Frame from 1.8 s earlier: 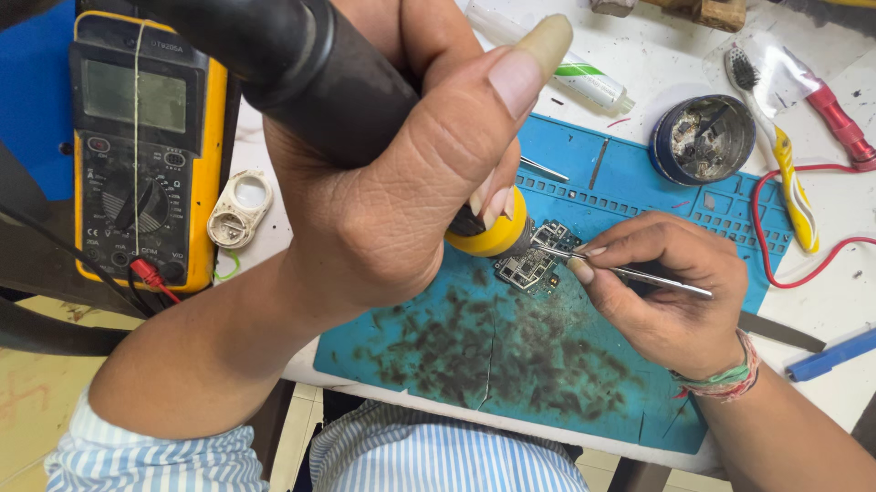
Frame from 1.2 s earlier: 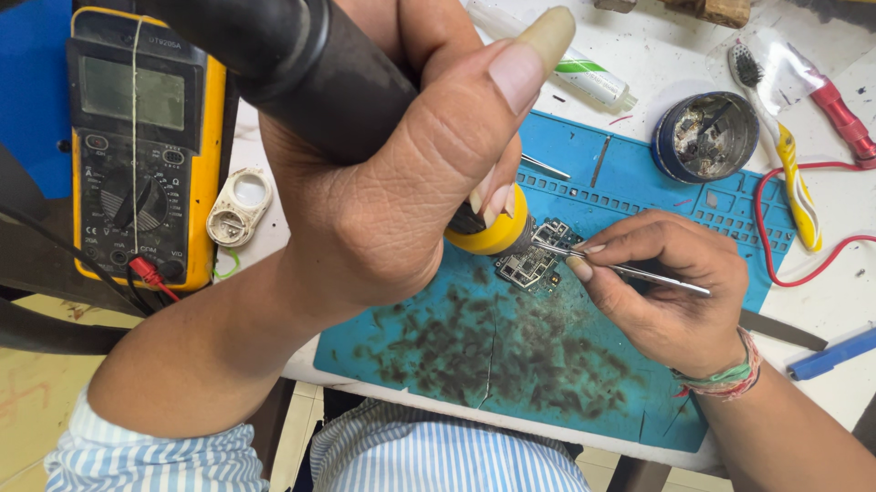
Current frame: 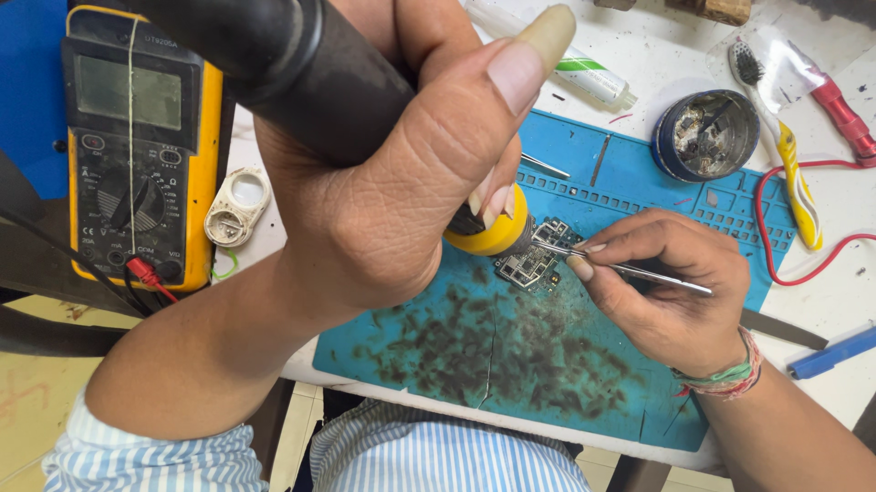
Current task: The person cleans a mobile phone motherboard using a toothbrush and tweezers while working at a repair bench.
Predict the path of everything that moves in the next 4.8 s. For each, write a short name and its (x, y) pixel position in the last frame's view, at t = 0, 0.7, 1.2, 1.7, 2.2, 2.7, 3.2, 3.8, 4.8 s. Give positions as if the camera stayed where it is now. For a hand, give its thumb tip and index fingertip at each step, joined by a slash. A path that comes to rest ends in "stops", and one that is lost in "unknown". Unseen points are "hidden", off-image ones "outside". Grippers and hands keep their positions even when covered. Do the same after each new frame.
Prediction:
black and yellow hot air gun: (356, 113) (354, 108) (319, 167) (59, 187) outside outside outside outside hidden
curved steel tweezers with holes: (634, 272) (638, 272) (663, 245) (667, 243) (663, 249) (660, 240) (691, 226) (734, 215) (668, 258)
left hand: (517, 60)/(460, 156) (519, 57)/(460, 150) (273, 55)/(325, 96) outside outside (259, 380)/(281, 334) (533, 322)/(528, 238) (542, 320)/(513, 199) (500, 313)/(534, 217)
right hand: (586, 265)/(597, 257) (590, 263)/(603, 257) (614, 238)/(634, 233) (623, 235)/(646, 224) (614, 242)/(637, 230) (621, 230)/(642, 214) (651, 212)/(671, 204) (703, 195)/(707, 197) (630, 278)/(634, 255)

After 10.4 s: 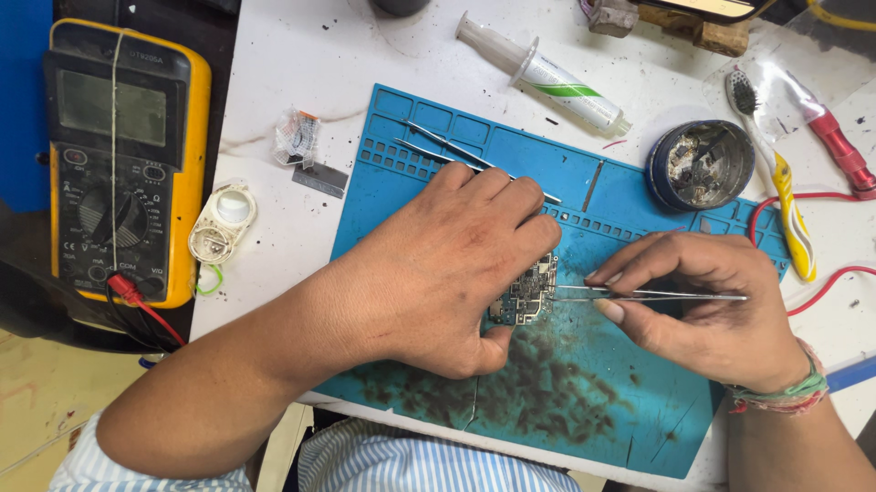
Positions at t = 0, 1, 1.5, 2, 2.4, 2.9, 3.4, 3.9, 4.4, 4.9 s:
curved steel tweezers with holes: (649, 295) (648, 294) (646, 297) (647, 295) (647, 298) (645, 298) (641, 297) (645, 296) (648, 299) (668, 281)
right hand: (614, 313)/(622, 295) (613, 312)/(620, 296) (612, 311)/(621, 297) (611, 310)/(620, 296) (613, 313)/(619, 300) (611, 313)/(618, 301) (608, 314)/(617, 300) (613, 310)/(620, 295) (613, 313)/(623, 301) (631, 287)/(642, 271)

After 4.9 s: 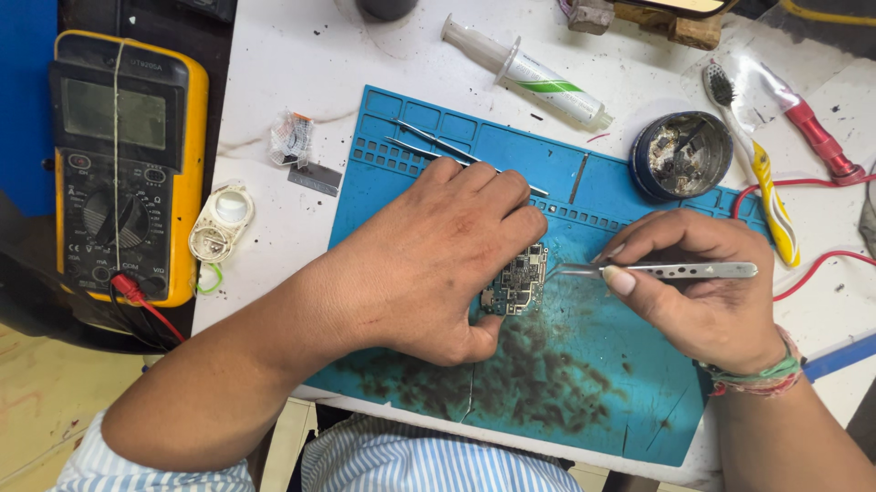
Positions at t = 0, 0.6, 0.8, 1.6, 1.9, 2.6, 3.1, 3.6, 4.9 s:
curved steel tweezers with holes: (653, 271) (588, 197) stops
yellow and white toothbrush: (757, 160) (757, 160) (757, 160) (648, 260) (623, 273) (583, 273) (609, 274) (607, 277) (605, 268)
right hand: (617, 277)/(628, 262) (657, 216)/(676, 200) (755, 180)/(781, 164) (683, 287)/(669, 260) (624, 292)/(618, 267) (609, 302)/(594, 282) (615, 293)/(620, 277) (611, 295)/(630, 276) (599, 282)/(634, 272)

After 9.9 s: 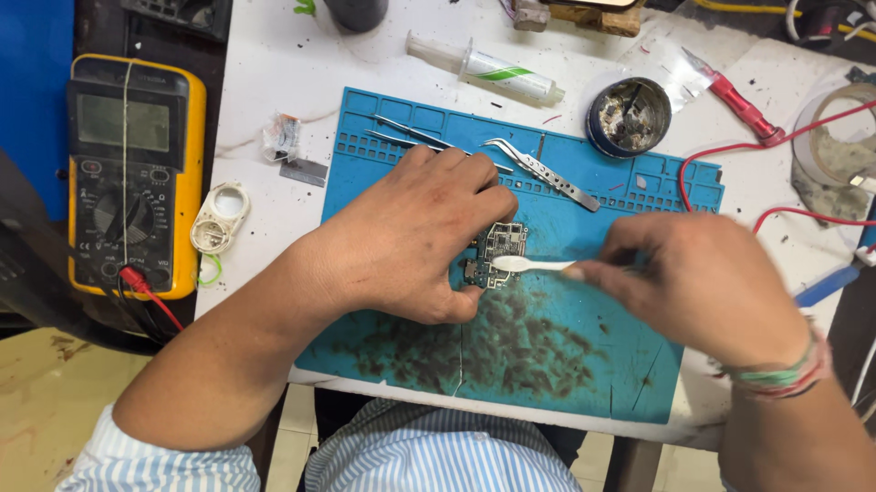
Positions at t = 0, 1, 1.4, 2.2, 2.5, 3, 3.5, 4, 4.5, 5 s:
yellow and white toothbrush: (579, 268) (584, 256) (592, 256) (581, 254) (568, 266) (573, 266) (589, 258) (584, 263) stops

